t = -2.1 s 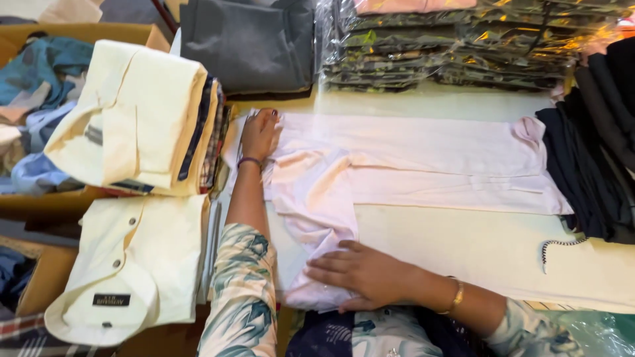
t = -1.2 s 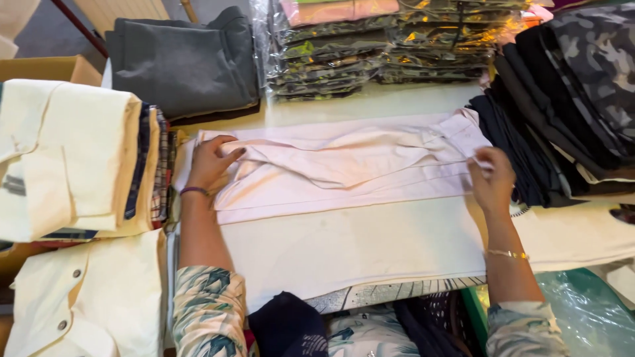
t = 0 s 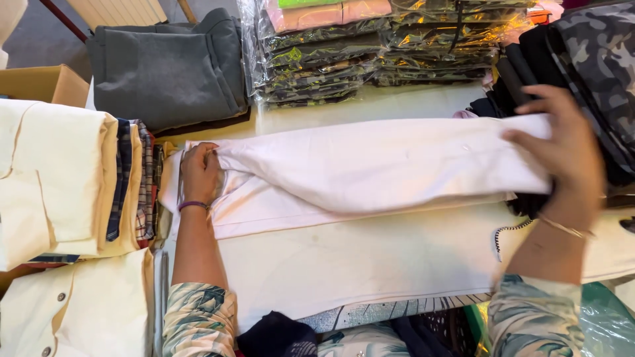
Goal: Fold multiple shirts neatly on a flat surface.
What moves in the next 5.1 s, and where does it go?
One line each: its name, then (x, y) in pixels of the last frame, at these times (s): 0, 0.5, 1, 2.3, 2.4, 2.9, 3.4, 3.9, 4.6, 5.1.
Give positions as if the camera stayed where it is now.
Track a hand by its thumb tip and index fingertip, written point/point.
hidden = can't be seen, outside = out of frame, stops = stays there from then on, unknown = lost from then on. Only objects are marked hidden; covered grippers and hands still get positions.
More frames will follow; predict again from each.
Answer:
light pink collared shirt: (342, 174) (339, 172) (333, 175) (336, 177) (331, 177) (341, 182) (286, 185) (287, 184) (285, 189) (282, 191)
left hand: (214, 154)/(216, 150) (285, 156)/(284, 139) (284, 164)/(262, 137) (354, 203)/(356, 192) (349, 198)/(352, 183) (344, 195)/(343, 167) (272, 176)/(273, 158) (266, 182)/(254, 150) (269, 219)/(254, 206) (235, 237)/(234, 232)
right hand: (505, 136)/(527, 93) (393, 149)/(385, 131) (378, 167)/(378, 139) (377, 241)/(369, 215) (381, 205)/(380, 187) (364, 156)/(385, 134) (325, 176)/(325, 152) (352, 117)/(347, 121) (367, 183)/(379, 150) (376, 229)/(370, 200)

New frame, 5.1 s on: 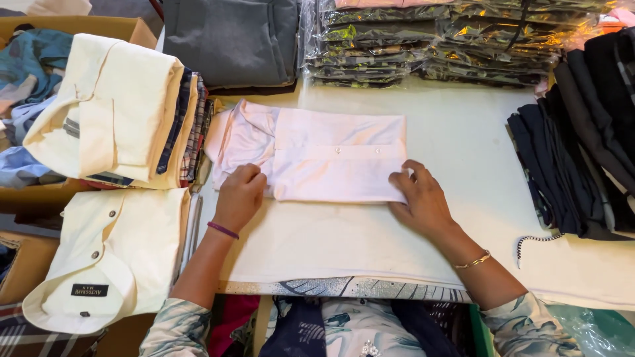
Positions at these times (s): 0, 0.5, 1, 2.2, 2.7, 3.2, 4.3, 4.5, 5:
light pink collared shirt: (313, 155) (313, 155) (312, 156) (362, 157) (370, 157) (361, 160) (357, 148) (334, 142) (331, 147)
left hand: (263, 189)/(263, 184) (288, 196)/(288, 188) (284, 188)/(283, 182) (380, 136)/(369, 115) (376, 129)/(362, 114) (393, 139)/(383, 123) (377, 132)/(375, 116) (352, 139)/(338, 127) (343, 133)/(333, 117)
right hand: (394, 206)/(393, 177) (408, 194)/(406, 186) (407, 181)/(409, 174) (409, 144)/(417, 123) (439, 134)/(449, 120) (413, 139)/(424, 123) (419, 119)/(416, 92) (342, 134)/(339, 99) (350, 162)/(354, 130)

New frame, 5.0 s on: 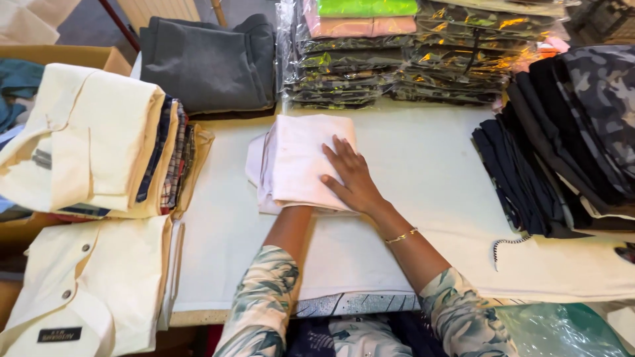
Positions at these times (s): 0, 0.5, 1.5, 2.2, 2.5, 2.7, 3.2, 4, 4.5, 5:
light pink collared shirt: (303, 164) (300, 163) (300, 168) (298, 166) (348, 166) (349, 172) (348, 183) (346, 176) stops
left hand: (314, 149)/(303, 134) (280, 142)/(274, 124) (303, 148)/(286, 133) (303, 186)/(310, 153) (311, 158)/(320, 152) (295, 136)/(306, 136) (318, 177)/(298, 142) (344, 159)/(323, 131) (322, 156)/(299, 138) (307, 162)/(296, 164)
right hand: (322, 177)/(324, 146) (304, 184)/(309, 153) (316, 189)/(328, 148) (347, 182)/(373, 135) (387, 169)/(384, 143) (384, 155)/(378, 143) (376, 173)/(385, 138) (346, 152)/(362, 127) (366, 160)/(384, 139) (377, 167)/(387, 158)

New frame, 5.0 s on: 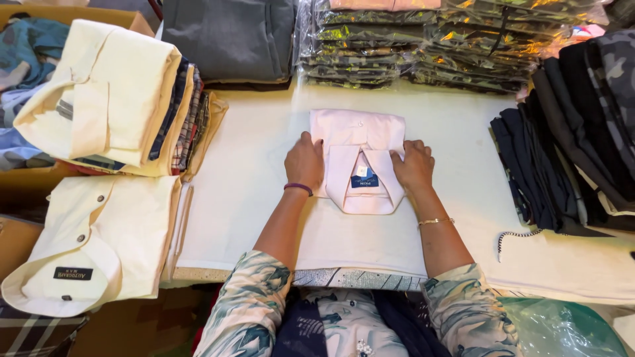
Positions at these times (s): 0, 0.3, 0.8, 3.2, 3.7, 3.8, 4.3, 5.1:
light pink collared shirt: (358, 159) (358, 156) (234, 200) (119, 216) stops
brown plaid shirt: (28, 329) (28, 329) (28, 329) (28, 329) (181, 239) (210, 222) (348, 140) (358, 165)
left hand: (321, 142)/(309, 143) (326, 153)/(323, 150) (184, 219)/(186, 184) unknown
right hand: (392, 153)/(404, 146) (393, 155)/(405, 122) (299, 221)/(278, 183) (328, 187)/(323, 174) (327, 187)/(322, 175) (330, 184)/(324, 172) (404, 128)/(398, 113) (466, 113)/(467, 108)

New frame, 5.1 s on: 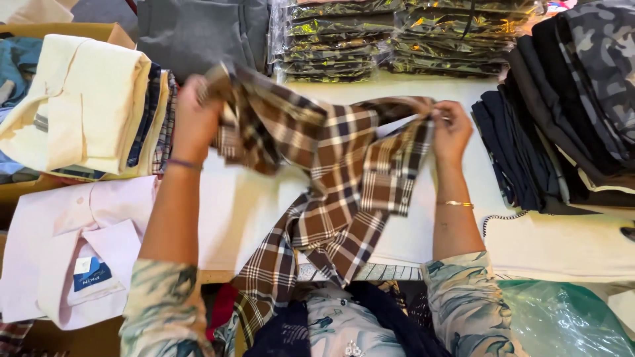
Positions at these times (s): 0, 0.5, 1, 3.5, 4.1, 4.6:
brown plaid shirt: (327, 174) (357, 146) (354, 156) hidden (331, 135) (309, 168)
left hand: (225, 103)/(222, 90) (405, 111)/(401, 50) (320, 162)/(320, 154) unknown
right hand: (434, 113)/(434, 108) (415, 127)/(464, 90) (395, 116)/(412, 90) unknown

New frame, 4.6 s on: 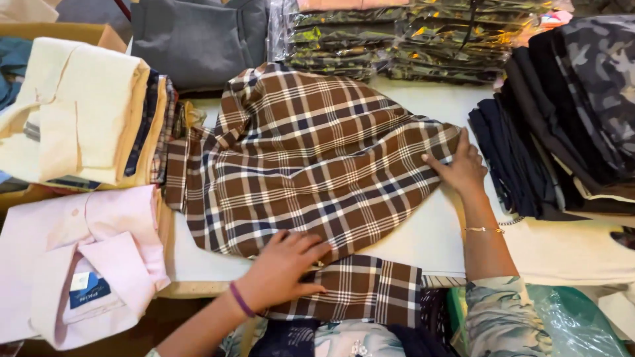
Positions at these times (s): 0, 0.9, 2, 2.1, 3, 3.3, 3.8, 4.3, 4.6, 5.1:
brown plaid shirt: (313, 174) (323, 184) (330, 202) (329, 201) (347, 194) (356, 195) (341, 187) (335, 180) (337, 191) (335, 190)
left hand: (319, 274)/(322, 244) (245, 335)/(248, 331) (280, 274)/(278, 264) (257, 281)/(261, 272) (256, 133)/(239, 118) (241, 103)/(239, 101) (235, 99)/(221, 104) (208, 96)/(195, 100) (219, 106)/(205, 109) (301, 134)/(299, 127)
right hand: (424, 160)/(463, 128) (503, 164)/(517, 157) (423, 113)/(429, 101) (415, 115)/(421, 104) (440, 98)/(444, 68) (473, 135)/(460, 116) (442, 97)/(448, 92) (448, 73)/(453, 65) (446, 91)/(447, 82) (358, 124)/(359, 103)

